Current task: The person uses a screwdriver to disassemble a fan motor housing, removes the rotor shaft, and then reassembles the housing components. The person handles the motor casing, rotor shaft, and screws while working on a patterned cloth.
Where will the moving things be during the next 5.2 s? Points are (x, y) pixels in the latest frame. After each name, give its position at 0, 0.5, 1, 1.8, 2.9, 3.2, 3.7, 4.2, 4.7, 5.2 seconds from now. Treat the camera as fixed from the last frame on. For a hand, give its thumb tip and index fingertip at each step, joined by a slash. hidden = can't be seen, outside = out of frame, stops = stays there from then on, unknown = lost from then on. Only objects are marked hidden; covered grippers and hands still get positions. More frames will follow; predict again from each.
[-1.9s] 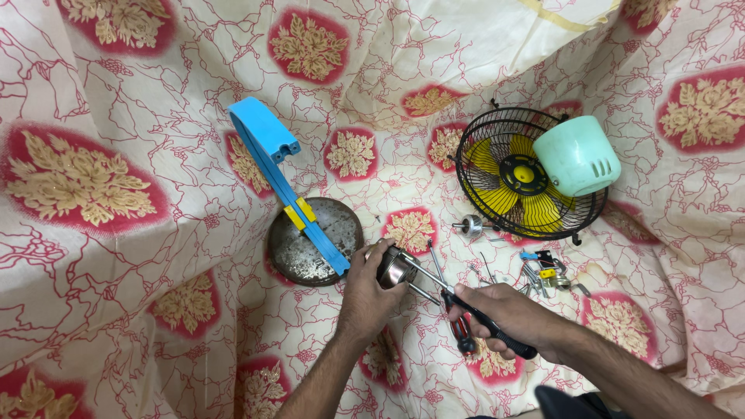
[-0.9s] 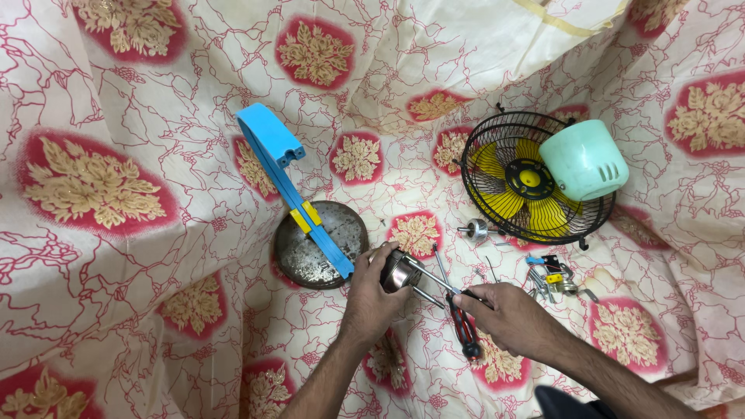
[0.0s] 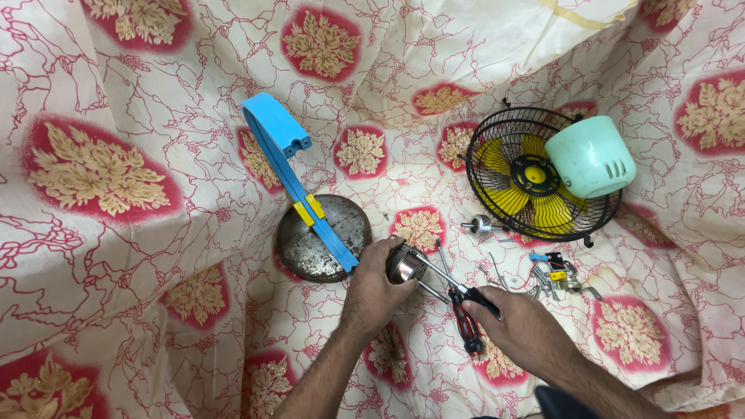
metal fan motor with shaft: (406, 264) (405, 264) (403, 263) (411, 267) (404, 265) (402, 265) (405, 264) (405, 263) (410, 261) (415, 278)
black-handled screwdriver: (471, 294) (472, 294) (475, 298) (505, 298) (446, 244) stops
long thin screw: (505, 240) (505, 240) (505, 240) (505, 240) (505, 240) (505, 240) (505, 240) (505, 240) (500, 256) (433, 272)
left hand: (414, 281)/(399, 238) (414, 283)/(397, 239) (413, 280)/(397, 238) (417, 289)/(403, 234) (403, 296)/(371, 258) (419, 302)/(365, 256) (419, 295)/(371, 252) (416, 296)/(374, 253) (416, 291)/(381, 247) (425, 290)/(403, 262)
right hand: (472, 311)/(482, 315) (469, 303)/(482, 309) (468, 298)/(469, 322) (497, 311)/(499, 310) (530, 270)/(520, 302) (514, 289)/(516, 290) (514, 283)/(520, 280) (505, 256)/(512, 246) (506, 264)/(508, 265) (441, 279)/(440, 277)

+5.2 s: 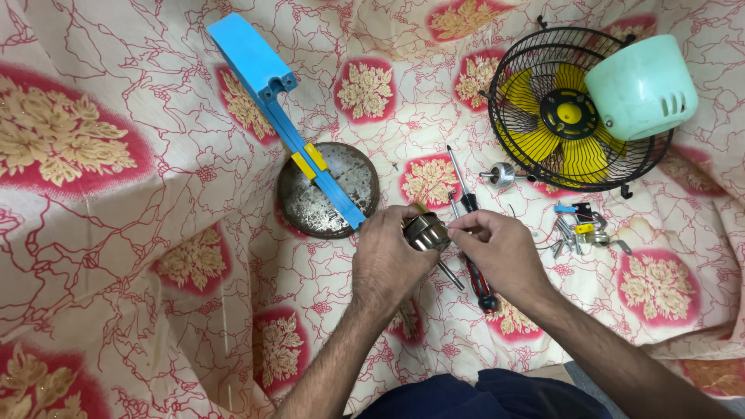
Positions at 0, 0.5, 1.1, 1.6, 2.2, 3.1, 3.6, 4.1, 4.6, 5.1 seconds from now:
black-handled screwdriver: (469, 203) (469, 203) (469, 203) (469, 203) (469, 203) (469, 203) (469, 203) (469, 203) (484, 212) (483, 209)
left hand: (436, 247)/(412, 216) (446, 253)/(423, 207) (443, 244)/(424, 224) (439, 246)/(421, 225) (438, 248)/(421, 226) (439, 251)/(413, 216) (438, 251)/(415, 224) (435, 254)/(416, 231) (423, 229)/(411, 222) (424, 225)/(406, 217)
right hand: (454, 235)/(453, 231) (441, 229)/(444, 226) (458, 192)/(457, 185) (455, 192)/(463, 189) (442, 179)/(447, 181) (433, 222)/(429, 221) (432, 227)/(430, 222) (446, 234)/(430, 226) (473, 258)/(489, 223) (472, 235)/(490, 220)

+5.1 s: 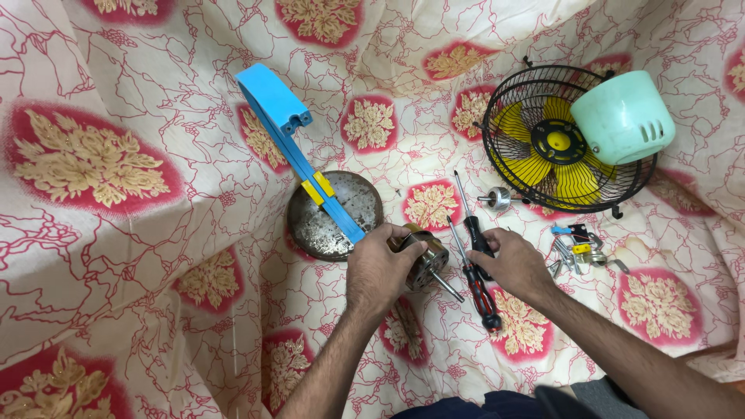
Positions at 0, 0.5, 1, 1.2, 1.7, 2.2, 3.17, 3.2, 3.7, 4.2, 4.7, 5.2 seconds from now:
black-handled screwdriver: (474, 228) (493, 229) (486, 270) stops
left hand: (423, 245)/(406, 238) (415, 238)/(404, 235) (403, 229)/(393, 225) (404, 228)/(392, 223) (406, 228)/(403, 224) (407, 231)/(403, 225) (409, 234)/(404, 225) (409, 234)/(404, 225) (409, 233)/(409, 226) (412, 234)/(401, 233) stops
right hand: (469, 256)/(486, 242) (507, 241)/(510, 262) (500, 288)/(505, 291) (498, 288)/(504, 283) (497, 270)/(512, 300) (491, 268)/(515, 295) (486, 267)/(509, 292) (486, 268)/(509, 293) (482, 277)/(500, 280) (488, 283)/(501, 272) (485, 285)/(498, 270) (484, 278)/(505, 296)

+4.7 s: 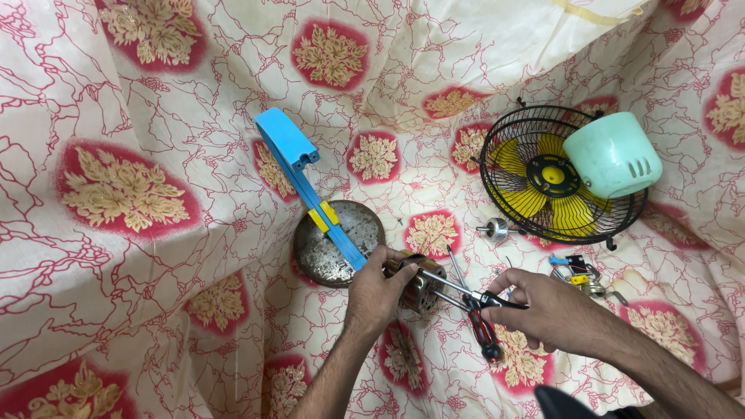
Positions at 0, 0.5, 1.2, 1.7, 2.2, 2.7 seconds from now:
right hand: (484, 315)/(497, 301) (483, 308)/(504, 327) (488, 318)/(501, 308) (491, 320)/(502, 307) (484, 311)/(499, 318) (487, 308)/(503, 326)

